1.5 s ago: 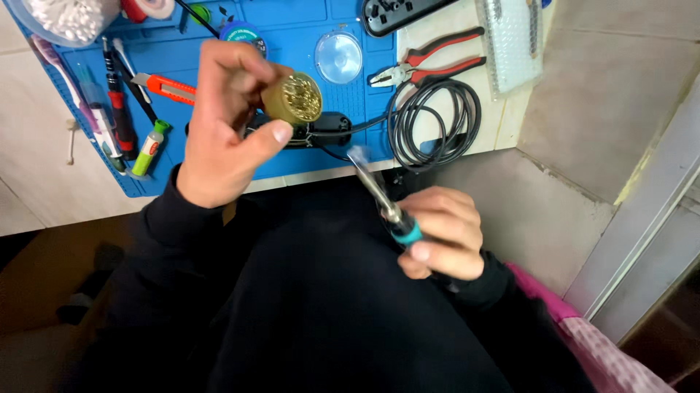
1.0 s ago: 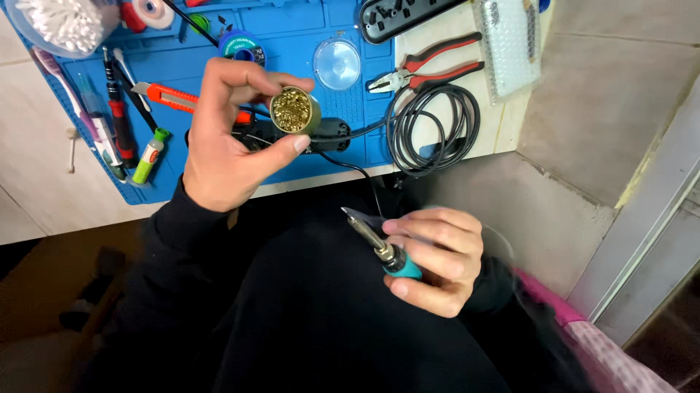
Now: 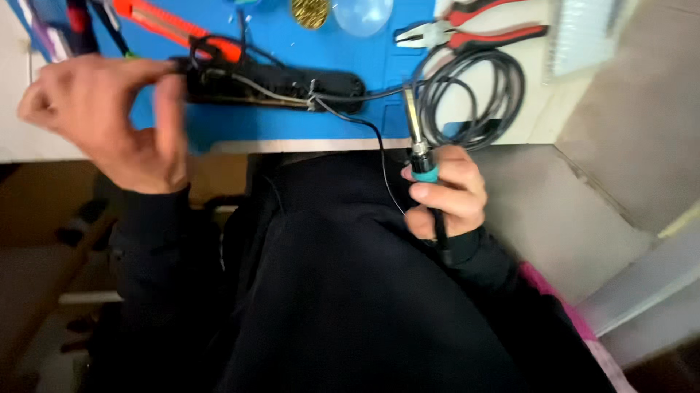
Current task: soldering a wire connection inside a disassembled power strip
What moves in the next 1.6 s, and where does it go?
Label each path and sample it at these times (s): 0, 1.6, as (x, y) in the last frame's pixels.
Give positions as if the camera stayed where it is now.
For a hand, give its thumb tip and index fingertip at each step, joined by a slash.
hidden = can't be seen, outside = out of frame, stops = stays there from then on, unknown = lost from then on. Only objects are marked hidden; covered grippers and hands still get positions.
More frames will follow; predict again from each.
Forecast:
soldering iron with teal grip: (424, 170) (400, 140)
right hand: (411, 214)/(413, 187) (364, 187)/(400, 162)

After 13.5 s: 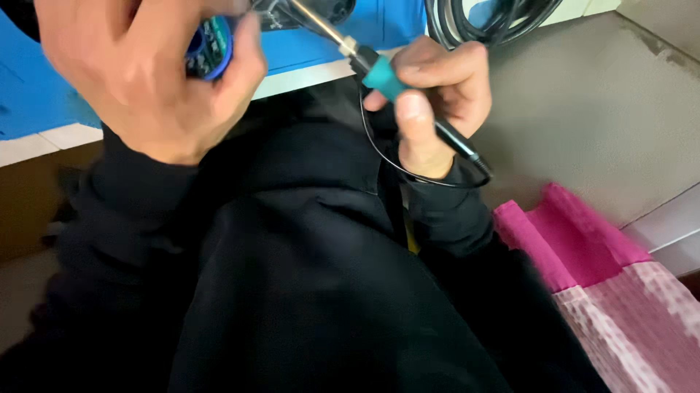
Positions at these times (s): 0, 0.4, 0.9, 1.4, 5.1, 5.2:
soldering iron with teal grip: (382, 76) (377, 79) (368, 86) (367, 79) (395, 60) (401, 50)
blue solder wire spool: hidden (191, 59) (214, 59) (216, 56) hidden (198, 61)
right hand: (402, 96)/(409, 80) (411, 101)/(405, 77) (380, 115)/(394, 96) (374, 108)/(387, 87) (410, 94)/(411, 68) (424, 111)/(409, 67)

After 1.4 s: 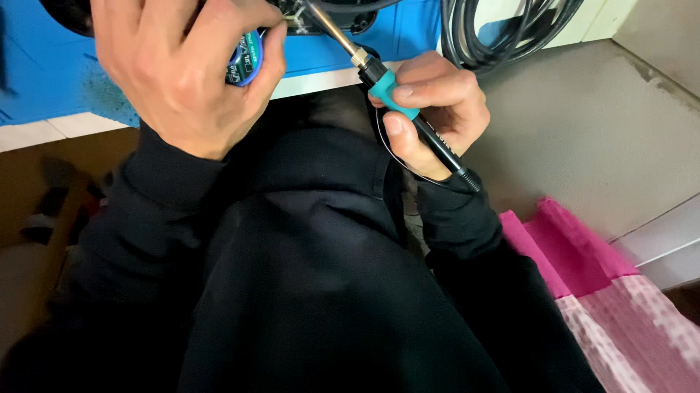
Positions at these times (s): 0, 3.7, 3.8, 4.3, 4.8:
soldering iron with teal grip: (387, 90) (417, 74) (425, 65) (392, 63) (389, 53)
blue solder wire spool: (242, 58) hidden (227, 62) (285, 125) (294, 123)
right hand: (392, 117)/(406, 99) (430, 107)/(431, 82) (444, 123)/(431, 81) (358, 98)/(398, 85) (356, 102)/(405, 66)

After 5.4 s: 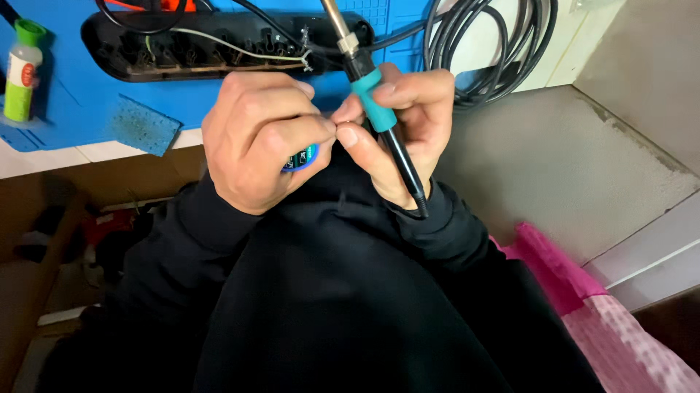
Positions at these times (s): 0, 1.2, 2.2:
soldering iron with teal grip: (370, 92) (397, 107) (387, 109)
blue solder wire spool: (299, 154) (251, 101) (246, 106)
left hand: (341, 108)/(325, 122) (260, 43)/(269, 59) (261, 51)/(251, 65)
right hand: (345, 127)/(388, 97) (433, 119)/(412, 109) (425, 119)/(402, 110)

